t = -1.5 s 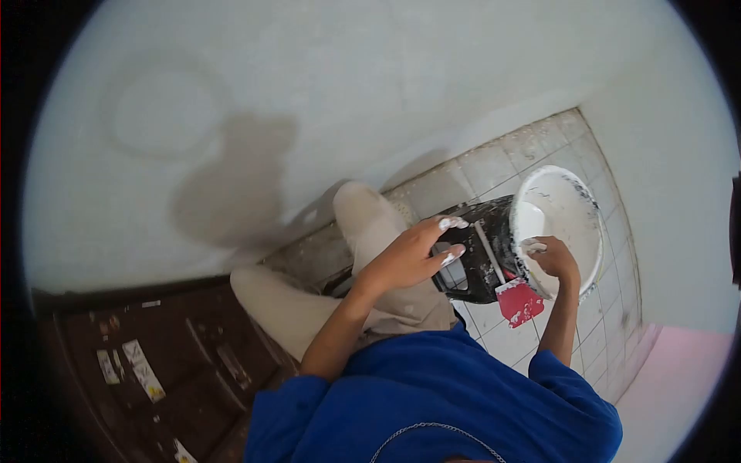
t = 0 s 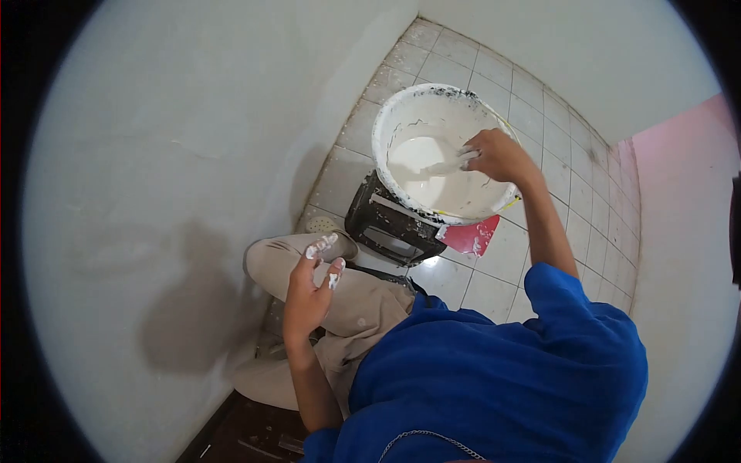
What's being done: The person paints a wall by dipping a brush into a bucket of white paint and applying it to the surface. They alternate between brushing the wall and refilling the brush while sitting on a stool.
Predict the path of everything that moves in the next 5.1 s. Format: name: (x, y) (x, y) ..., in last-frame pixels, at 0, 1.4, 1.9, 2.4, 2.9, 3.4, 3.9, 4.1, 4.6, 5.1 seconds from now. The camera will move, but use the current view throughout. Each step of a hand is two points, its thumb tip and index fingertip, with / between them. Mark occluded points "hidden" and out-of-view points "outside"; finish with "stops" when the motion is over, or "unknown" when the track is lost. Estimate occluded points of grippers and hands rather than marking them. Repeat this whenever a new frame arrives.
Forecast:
white paint-covered brush: (446, 167) (463, 177) (435, 201) hidden hidden hidden hidden hidden hidden hidden
left hand: (342, 262)/(335, 244) (261, 297)/(251, 271) (266, 288)/(277, 256) (199, 312)/(201, 264) (249, 415)/(245, 396) (240, 337)/(242, 326) (216, 323)/(216, 313) (226, 327)/(224, 317) (276, 361)/(272, 352) (299, 376)/(290, 363)
right hand: (467, 170)/(466, 158) (479, 180)/(480, 165) (435, 178)/(438, 169) (245, 241)/(217, 253) (251, 221)/(239, 228) (261, 218)/(255, 223) (229, 267)/(227, 269) (241, 271)/(239, 271) (302, 296)/(298, 298) (393, 261)/(381, 254)

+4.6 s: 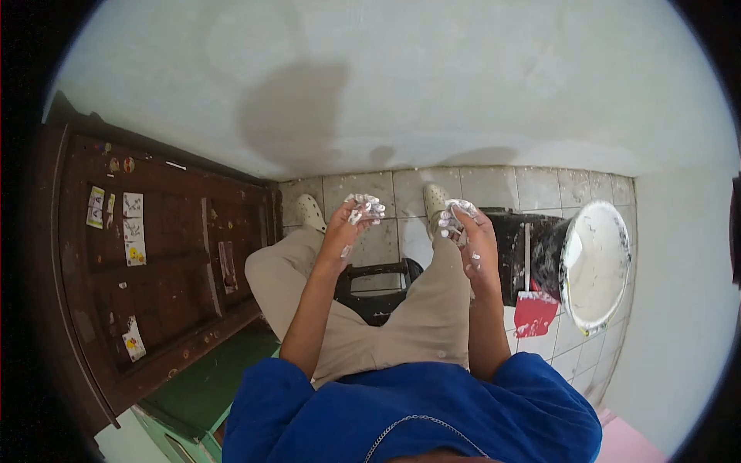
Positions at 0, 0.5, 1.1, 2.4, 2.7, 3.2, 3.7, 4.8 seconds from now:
white paint-covered brush: hidden hidden (569, 281) (569, 261) (584, 272) (599, 333) stops
left hand: (364, 209)/(366, 200) (365, 239)/(371, 224) (553, 262)/(560, 247) (567, 277)/(572, 248) (564, 279)/(568, 242) (566, 281)/(569, 244) (566, 282)/(568, 242) (562, 277)/(567, 240)
right hand: (457, 208)/(451, 205) (547, 270)/(542, 258) (574, 291)/(573, 269) (568, 271)/(572, 258) (586, 279)/(590, 269) (595, 342)/(597, 338) stops

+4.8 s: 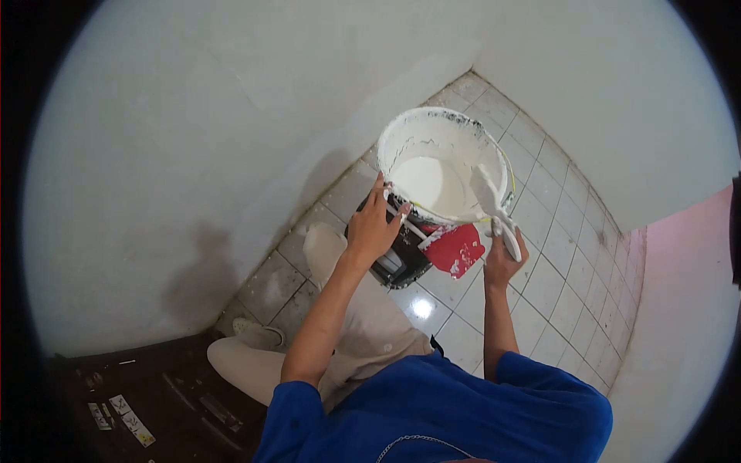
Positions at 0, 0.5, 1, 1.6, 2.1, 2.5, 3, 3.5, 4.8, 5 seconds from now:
white paint-covered brush: (496, 208) (493, 211) (485, 215) (506, 211) (508, 212) (510, 207) (511, 192) (316, 201) (257, 261) (259, 265)
left hand: (404, 207)/(380, 178) (407, 206)/(385, 179) (407, 206)/(383, 181) (408, 208)/(386, 181) (406, 210)/(385, 184) (403, 213)/(381, 187) (403, 215)/(382, 189) (271, 267)/(267, 256) (255, 284)/(253, 288) (259, 286)/(256, 288)
right hand: (497, 224)/(499, 216) (496, 225)/(499, 217) (490, 228)/(497, 219) (505, 229)/(509, 222) (510, 231)/(515, 222) (526, 227)/(528, 217) (525, 217)/(527, 202) (329, 222)/(329, 219) (260, 267)/(267, 272) (264, 270)/(270, 276)

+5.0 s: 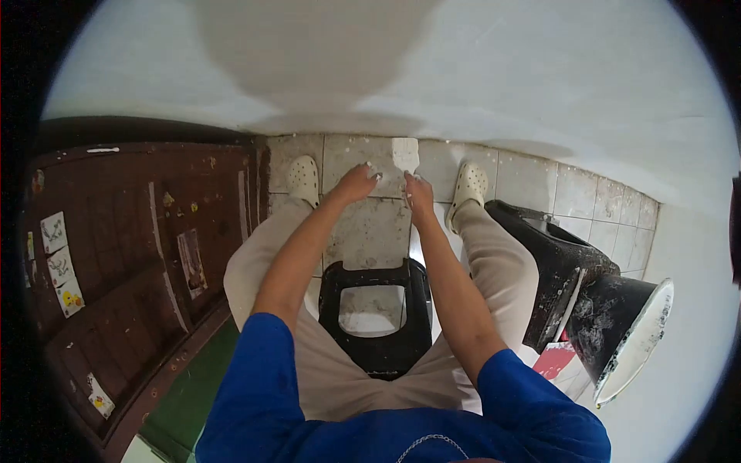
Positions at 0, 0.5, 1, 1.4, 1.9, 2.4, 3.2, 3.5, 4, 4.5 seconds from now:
white paint-covered brush: (406, 160) (407, 155) (410, 145) (412, 143) (410, 148) (414, 138) (419, 138) (421, 154) (423, 140) (415, 135)
left hand: (379, 176)/(369, 168) (369, 157)/(359, 151) (386, 141)/(375, 135) (372, 147)/(365, 150) (382, 151)/(372, 151) (382, 142)/(368, 133) (375, 151)/(360, 135) (373, 149)/(361, 136) (368, 146)/(352, 134) (373, 149)/(359, 136)
right hand: (406, 172)/(404, 185) (408, 166)/(404, 176) (411, 160)/(407, 168) (409, 157)/(406, 163) (408, 159)/(404, 167) (412, 153)/(409, 162) (417, 152)/(412, 161) (418, 166)/(414, 176) (420, 152)/(416, 163) (414, 151)/(411, 160)

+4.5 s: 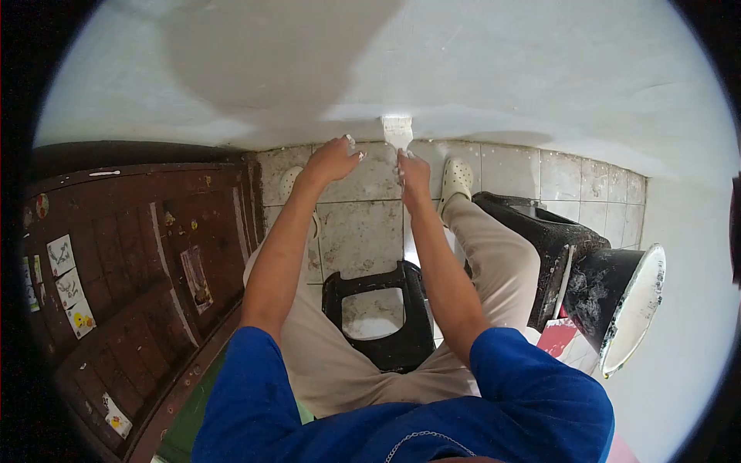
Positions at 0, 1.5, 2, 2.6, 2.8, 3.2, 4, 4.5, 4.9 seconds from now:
white paint-covered brush: (398, 137) (388, 134) (385, 133) (386, 159) (378, 160) (370, 143) (369, 154) (375, 126) (375, 151)
left hand: (361, 153)/(346, 142) (341, 155)/(328, 145) (340, 151)/(327, 139) (341, 155)/(327, 143) (341, 156)/(328, 145) (335, 149)/(322, 140) stops
right hand: (398, 151)/(396, 161) (388, 147)/(385, 156) (388, 156)/(380, 168) (386, 171)/(383, 182) (379, 170)/(379, 180) (369, 150)/(367, 160) (371, 160)/(369, 172) (379, 148)/(372, 161) (375, 161)/(372, 171)

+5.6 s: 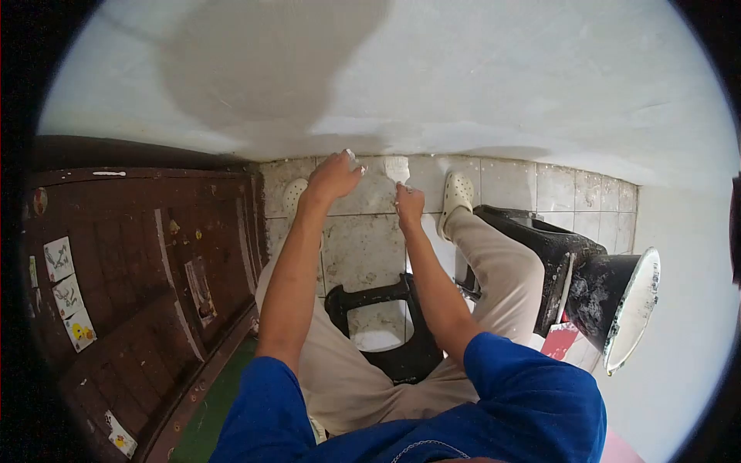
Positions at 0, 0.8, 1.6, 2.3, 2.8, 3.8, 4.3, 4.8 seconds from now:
white paint-covered brush: (398, 172) (401, 147) (384, 141) (369, 143) (376, 156) (359, 148) (360, 151) (414, 141)
left hand: (361, 167)/(346, 157) (361, 169)/(346, 159) (339, 172)/(325, 160) (337, 174)/(324, 164) (331, 164)/(317, 156) (335, 164)/(320, 153) (330, 167)/(317, 157) (350, 170)/(335, 161)
right hand: (399, 183)/(397, 193) (401, 168)/(394, 179) (384, 168)/(378, 178) (371, 167)/(368, 182) (376, 167)/(375, 177) (363, 160)/(362, 173) (361, 167)/(360, 178) (409, 169)/(403, 182)

